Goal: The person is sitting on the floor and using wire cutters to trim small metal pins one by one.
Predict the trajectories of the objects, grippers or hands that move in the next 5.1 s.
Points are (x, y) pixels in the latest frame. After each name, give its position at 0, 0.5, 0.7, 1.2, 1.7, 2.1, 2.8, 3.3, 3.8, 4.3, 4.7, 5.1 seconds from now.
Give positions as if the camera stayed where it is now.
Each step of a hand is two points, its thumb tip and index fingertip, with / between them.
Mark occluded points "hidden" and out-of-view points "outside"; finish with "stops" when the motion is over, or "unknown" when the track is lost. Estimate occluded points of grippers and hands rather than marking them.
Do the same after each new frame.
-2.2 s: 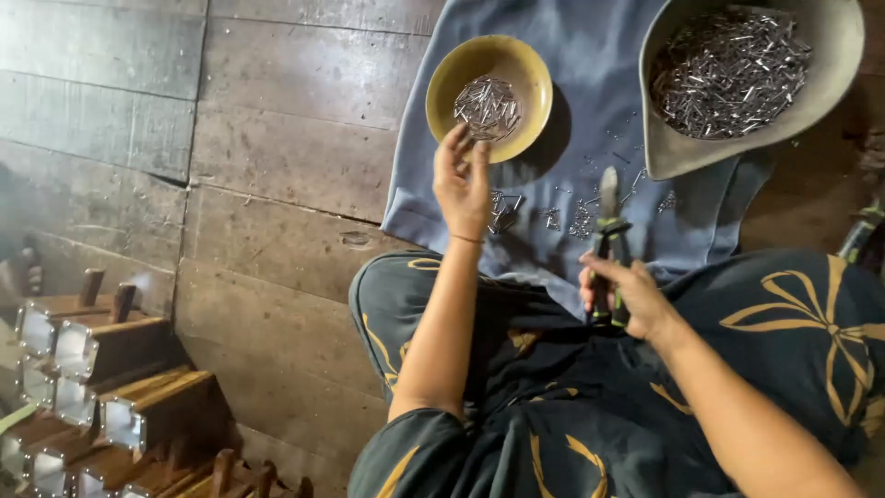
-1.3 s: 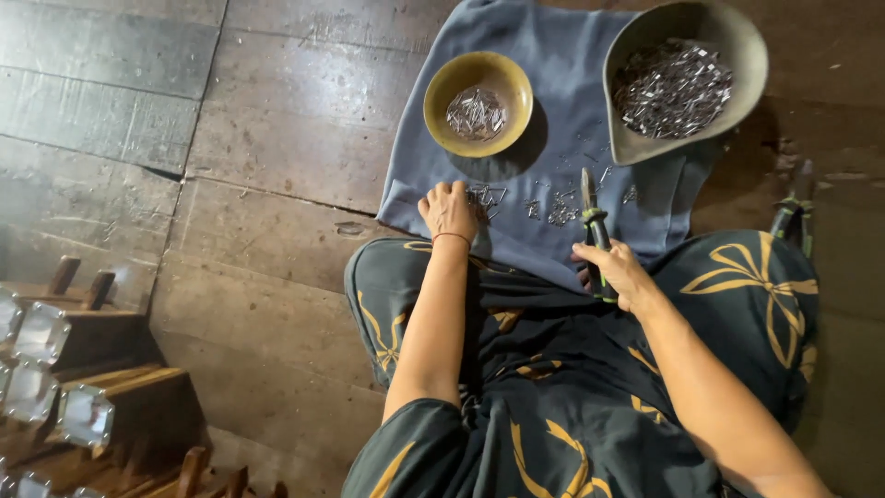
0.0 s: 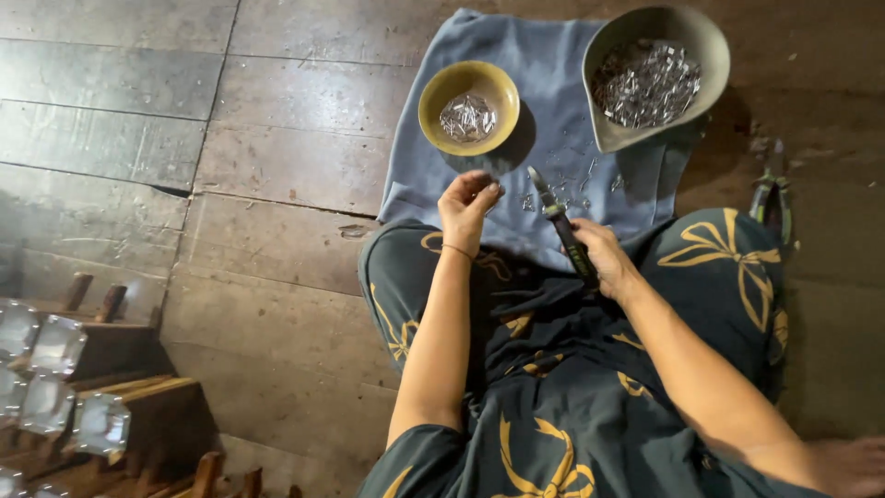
black and green wire cutters: (560, 224) (535, 214) (533, 213) (537, 203) (534, 198) (532, 202) (533, 208) (534, 208) (534, 219) (531, 204) stops
small metal pin: (494, 181) (497, 168) (500, 169) (509, 169) (509, 167) (510, 165) (516, 169) (521, 170) (522, 174) (507, 169) (506, 172) (512, 168)
left hand: (494, 188)/(485, 175) (492, 175)/(490, 172) (502, 174)/(499, 173) (516, 177)/(506, 167) (506, 169)/(507, 167) (507, 165)/(508, 167) (515, 169)/(513, 171) (520, 171)/(517, 172) (524, 176)/(522, 179) (506, 167)/(507, 171) (507, 172)/(506, 169) (513, 170)/(509, 170)
right hand: (571, 230)/(563, 230) (545, 227)/(542, 216) (540, 224)/(538, 214) (549, 196)/(535, 212) (553, 188)/(530, 216) (560, 190)/(523, 217) (540, 200)/(520, 233) (526, 211)/(521, 241) (517, 241)/(520, 251) (552, 211)/(540, 211) (538, 227)/(539, 210) (548, 200)/(528, 225)

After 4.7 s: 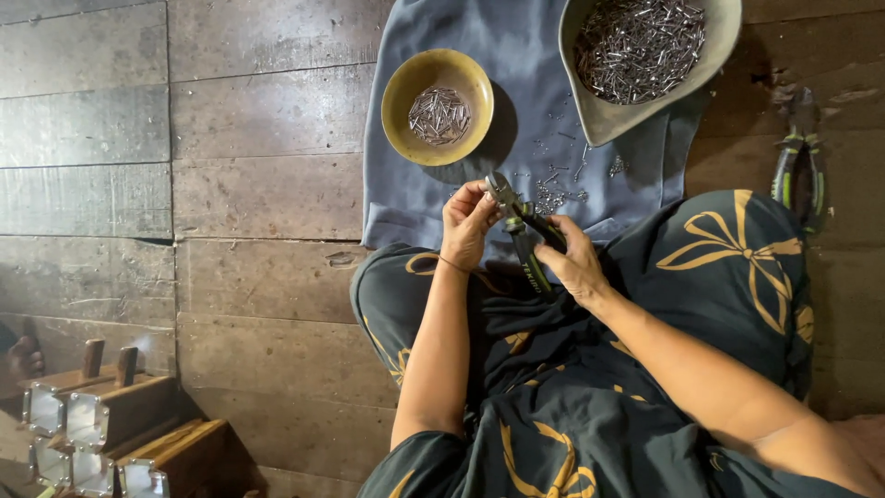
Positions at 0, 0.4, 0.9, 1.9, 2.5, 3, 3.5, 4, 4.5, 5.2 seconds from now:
black and green wire cutters: (524, 224) (525, 229) (528, 229) (529, 236) (531, 221) (528, 219) (527, 218) (522, 227) (529, 230) (541, 214)
left hand: (492, 193)/(491, 189) (498, 190)/(495, 188) (503, 191)/(502, 190) (505, 198)/(506, 199) (504, 191)/(503, 186) (496, 189)/(497, 183) (492, 184)/(494, 184) (494, 191)/(495, 192) (501, 192)/(503, 193) (434, 109)/(404, 91)
right hand: (532, 249)/(531, 228) (540, 219)/(521, 246) (539, 220)/(514, 240) (515, 258)/(522, 270) (523, 240)/(529, 264) (543, 225)/(528, 246) (539, 223)/(526, 243) (538, 214)/(511, 243) (527, 230)/(518, 257) (529, 239)/(538, 252)

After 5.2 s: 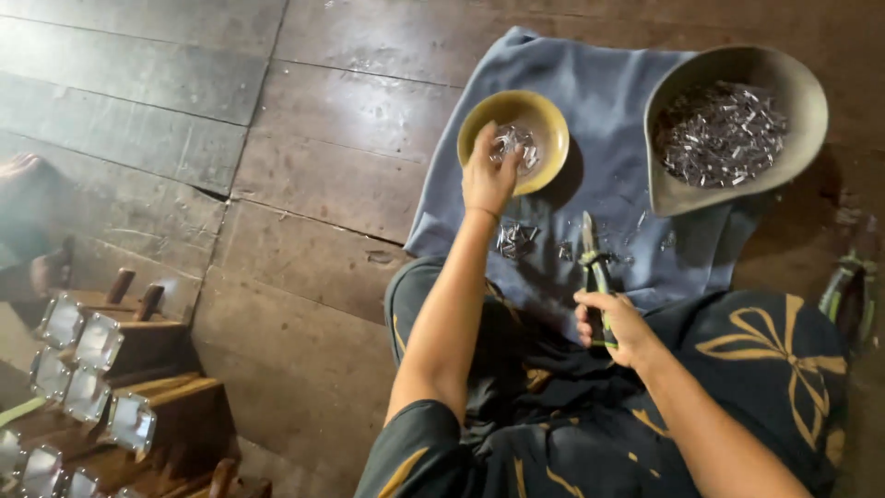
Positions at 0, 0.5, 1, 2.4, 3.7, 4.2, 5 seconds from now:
black and green wire cutters: (593, 271) (593, 270) (589, 271) (581, 265) (574, 263) (572, 263) (565, 276)
left hand: (519, 150)/(495, 126) (476, 61)/(435, 12) (508, 241)/(505, 226) (541, 233)/(537, 221) (534, 235)/(533, 225) (535, 228)/(531, 217) (539, 232)/(532, 217)
right hand: (576, 292)/(582, 306) (582, 294)/(582, 307) (570, 293)/(579, 299) (567, 285)/(576, 302) (591, 280)/(581, 285) (588, 278)/(578, 282) (569, 293)/(576, 292)

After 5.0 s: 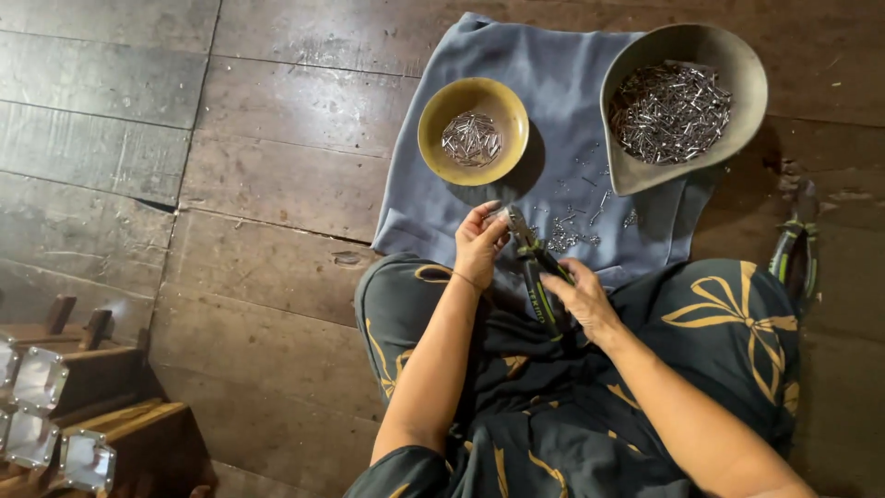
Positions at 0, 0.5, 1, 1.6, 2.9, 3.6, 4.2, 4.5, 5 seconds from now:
black and green wire cutters: (534, 260) (545, 256) (542, 259) (545, 265) (565, 249) (563, 252) (547, 249) (530, 260) (544, 255)
small metal pin: (499, 213) (511, 220) (523, 213) (532, 218) hidden hidden hidden hidden hidden
small metal pin: hidden hidden hidden hidden hidden (498, 221) (498, 211) (504, 212) (518, 216)
left hand: (505, 219)/(497, 204) (527, 228)/(513, 205) (523, 216)/(520, 215) (532, 219)/(529, 224) (469, 237)/(473, 228) (493, 226)/(500, 209) (495, 215)/(494, 208) (502, 215)/(502, 208) (523, 222)/(516, 207)
right hand: (539, 277)/(546, 275) (562, 255)/(534, 273) (571, 247)/(527, 265) (531, 282)/(527, 297) (546, 274)/(545, 275) (544, 276)/(545, 277) (557, 273)/(542, 265) (540, 272)/(537, 268) (564, 251)/(533, 268)

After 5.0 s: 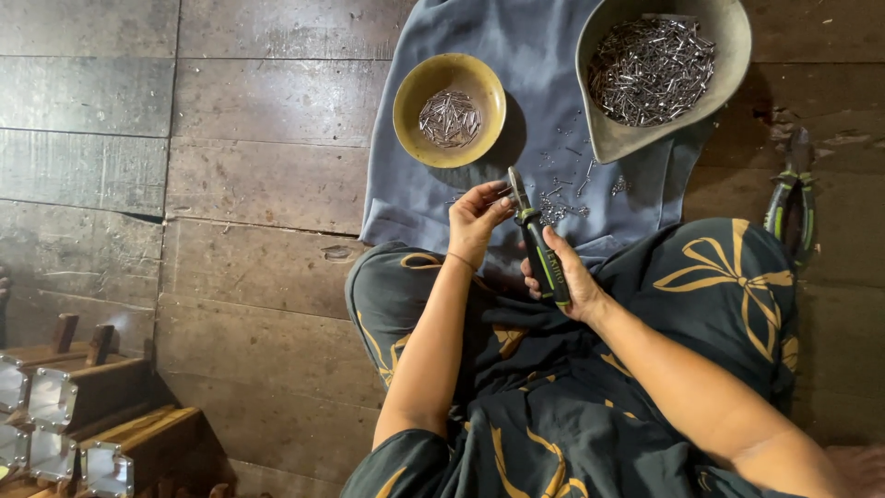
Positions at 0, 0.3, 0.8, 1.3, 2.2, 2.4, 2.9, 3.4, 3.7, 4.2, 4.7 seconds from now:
black and green wire cutters: (532, 231) (532, 232) (529, 237) (532, 241) (535, 250) (536, 243) (563, 224) (554, 224) (552, 223) (542, 225) (524, 239)
small metal pin: (505, 192) (507, 190) (516, 194) (522, 197) (523, 203) hidden hidden hidden hidden hidden hidden
left hand: (510, 198)/(503, 183) (506, 194)/(504, 188) (515, 198)/(511, 195) (522, 200)/(517, 202) (515, 202)/(516, 207) (505, 194)/(507, 197) (468, 203)/(464, 190) (484, 199)/(478, 196) (472, 182)/(472, 178) (485, 193)/(478, 176) (493, 199)/(478, 177)
right hand: (552, 225)/(522, 244) (558, 219)/(518, 249) (548, 230)/(509, 248) (529, 242)/(507, 258) (516, 273)/(519, 279) (516, 266)/(520, 282) (539, 242)/(542, 258) (531, 247)/(537, 252) (532, 247)/(537, 249) (557, 248)/(547, 233) (533, 257)/(535, 246)

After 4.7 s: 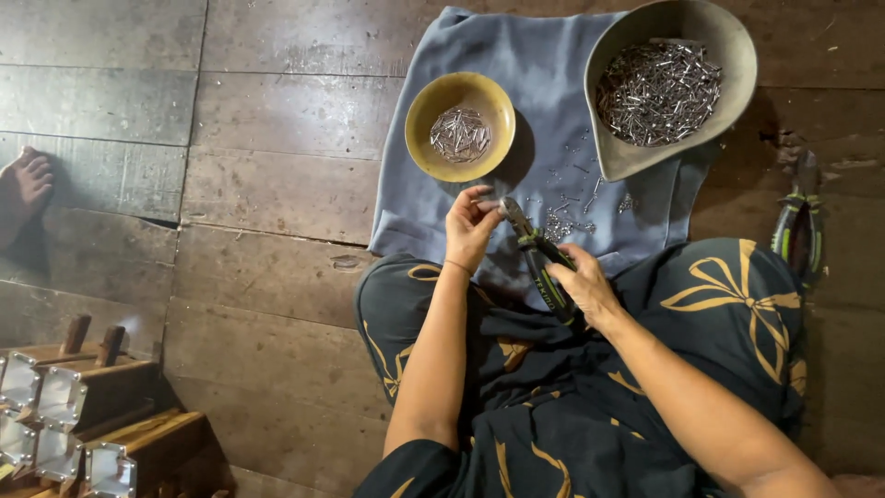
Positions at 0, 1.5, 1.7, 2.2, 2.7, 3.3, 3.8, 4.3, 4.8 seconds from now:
small metal pin: (489, 205) (517, 204) (517, 203) (523, 205) (526, 204) (533, 204) stops
left hand: (505, 210)/(491, 189) (517, 208)/(514, 205) (516, 207)/(514, 205) (523, 210)/(519, 206) (525, 207)/(523, 207) (529, 206)/(528, 207) (535, 207)/(528, 208) (539, 216)/(535, 221) (529, 208)/(528, 214)
right hand: (544, 268)/(545, 258) (560, 239)/(530, 256) (549, 254)/(531, 269) (559, 238)/(519, 262) (551, 243)/(522, 254) (551, 245)/(523, 262) (537, 254)/(523, 270) (523, 281)/(523, 289) (526, 278)/(526, 285)

